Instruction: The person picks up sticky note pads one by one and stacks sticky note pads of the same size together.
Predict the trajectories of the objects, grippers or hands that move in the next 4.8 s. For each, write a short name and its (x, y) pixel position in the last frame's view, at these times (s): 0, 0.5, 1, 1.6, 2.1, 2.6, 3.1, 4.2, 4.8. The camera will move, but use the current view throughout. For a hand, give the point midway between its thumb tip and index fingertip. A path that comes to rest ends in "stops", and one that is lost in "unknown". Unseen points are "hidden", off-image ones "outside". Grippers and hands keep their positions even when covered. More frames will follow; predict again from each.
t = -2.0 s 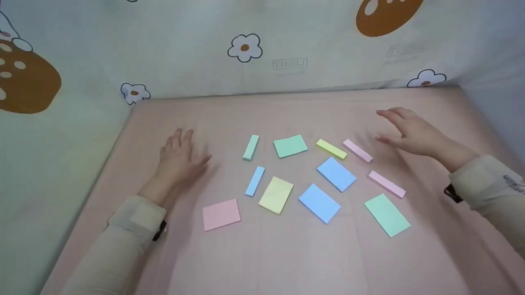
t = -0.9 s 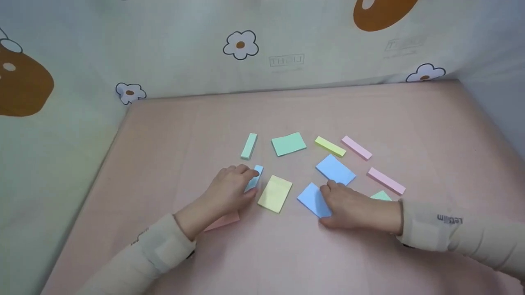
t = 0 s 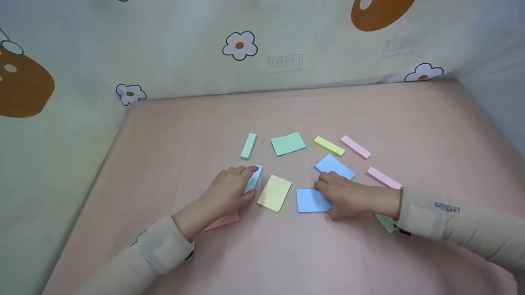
wide yellow sticky note pad: (274, 193) (274, 193) (274, 193) (274, 193) (276, 193) (277, 190) (280, 189) (295, 176) (314, 180)
left hand: (253, 182) (254, 182) (255, 182) (256, 184) (263, 193) (270, 200) (272, 199) (282, 185) (302, 186)
right hand: (319, 203) (319, 202) (316, 201) (316, 200) (358, 134) (368, 122) (368, 124) (359, 136) (345, 162)

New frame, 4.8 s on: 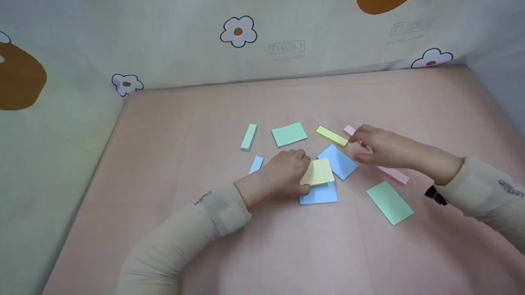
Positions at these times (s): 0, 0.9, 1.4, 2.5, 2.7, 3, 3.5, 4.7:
wide yellow sticky note pad: (316, 172) (320, 190) stops
left hand: (304, 178) (311, 192) (305, 195) (306, 191) stops
right hand: (348, 153) (329, 190) (327, 192) (324, 191) stops

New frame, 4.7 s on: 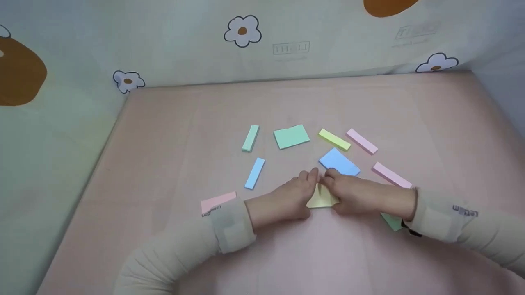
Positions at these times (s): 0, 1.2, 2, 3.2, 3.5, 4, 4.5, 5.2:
left hand: (309, 193) (300, 186) (262, 167) (260, 168) (260, 168) (258, 168) (258, 169) (254, 164)
right hand: (324, 196) (342, 169) (352, 165) (342, 175) (342, 176) (340, 167) stops

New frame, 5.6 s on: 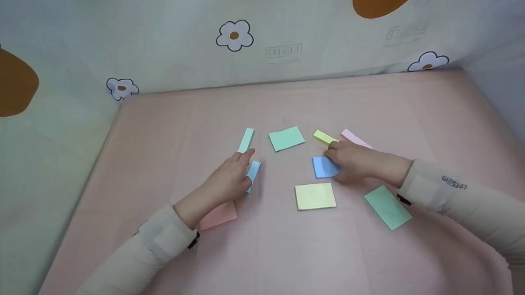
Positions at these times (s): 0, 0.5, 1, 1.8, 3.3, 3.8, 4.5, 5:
wide yellow sticky note pad: (315, 196) (315, 196) (315, 196) (315, 196) (319, 208) hidden hidden hidden
wide blue sticky note pad: (328, 166) (328, 167) (329, 164) (311, 196) (316, 195) stops
left hand: (246, 166) (251, 172) (251, 172) (256, 175) (296, 201) (294, 200) (301, 202) (301, 203)
right hand: (328, 169) (325, 170) (328, 167) (309, 196) (334, 196) (332, 197) (331, 198) (326, 200)

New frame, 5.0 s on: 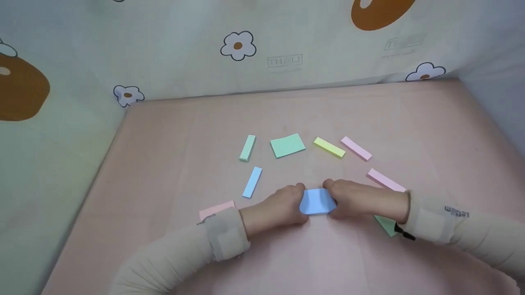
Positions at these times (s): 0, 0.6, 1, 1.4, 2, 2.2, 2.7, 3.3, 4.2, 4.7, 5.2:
wide green sticky note pad: (387, 225) (387, 225) (387, 225) (387, 225) (387, 225) (387, 225) (387, 225) (387, 225) (387, 225) (387, 225) (384, 212)
left hand: (302, 208) (302, 207) (302, 209) (302, 209) (301, 209) (300, 210) (300, 208) (300, 209) (299, 210) (299, 206) (267, 187)
right hand: (326, 205) (326, 206) (325, 206) (326, 206) (328, 205) (329, 204) (327, 204) (327, 204) (328, 203) (330, 198) (380, 212)

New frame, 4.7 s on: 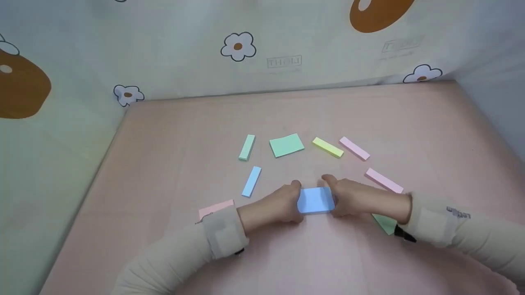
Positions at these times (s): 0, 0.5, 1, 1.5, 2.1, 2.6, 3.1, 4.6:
wide green sticky note pad: (386, 223) (382, 211) (379, 210) (361, 200) (358, 195) (354, 190) (334, 184) (316, 198)
left hand: (298, 205) (266, 186) (256, 187) (258, 190) (259, 185) (261, 185) (276, 189) (297, 204)
right hand: (328, 197) (378, 210) (376, 215) (363, 203) (358, 196) (355, 192) (337, 187) (323, 199)

